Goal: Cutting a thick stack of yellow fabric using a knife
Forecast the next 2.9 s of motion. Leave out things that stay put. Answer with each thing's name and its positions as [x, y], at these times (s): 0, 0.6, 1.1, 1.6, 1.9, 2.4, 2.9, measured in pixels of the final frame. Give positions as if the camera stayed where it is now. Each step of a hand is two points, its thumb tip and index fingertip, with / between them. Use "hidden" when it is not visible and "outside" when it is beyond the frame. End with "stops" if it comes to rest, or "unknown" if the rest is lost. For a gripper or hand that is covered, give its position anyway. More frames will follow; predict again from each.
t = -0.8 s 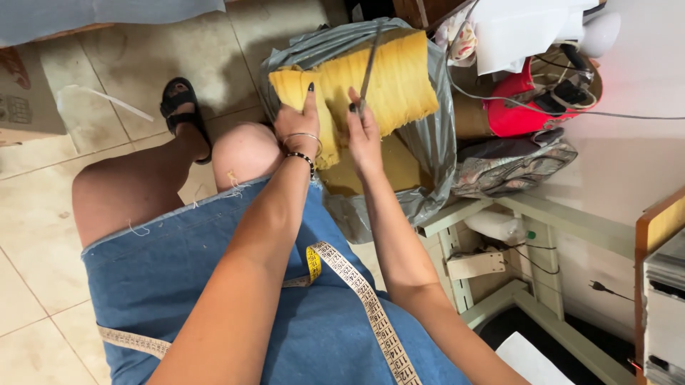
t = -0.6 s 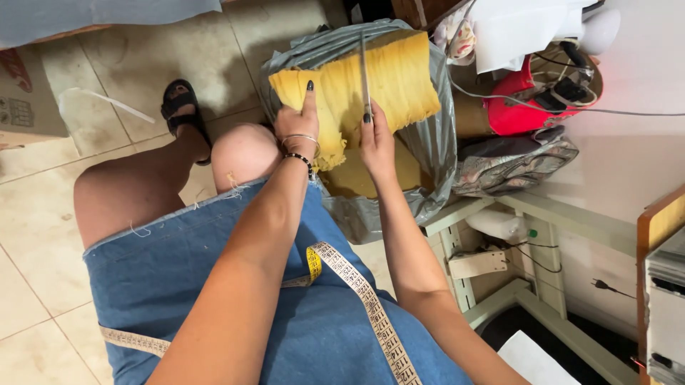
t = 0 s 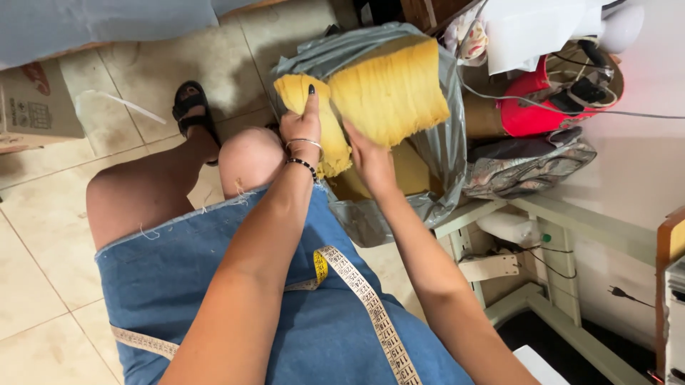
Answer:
knife: [336, 111] [355, 90] [357, 168] [377, 108] [363, 76] [358, 85] [450, 110]
thick yellow fabric stack: [366, 101] [378, 93] [372, 111] [384, 106] [384, 110] [382, 120] [378, 127]
left hand: [317, 91]/[311, 114] [326, 85]/[325, 100] [319, 81]/[317, 90] [342, 95]/[337, 111] [349, 107]/[335, 122] [352, 115]/[331, 133] [346, 121]/[323, 131]
right hand: [353, 141]/[341, 119] [373, 126]/[366, 102] [365, 196]/[357, 172] [378, 151]/[376, 143] [355, 102]/[354, 101] [348, 111]/[351, 106] [427, 126]/[425, 123]

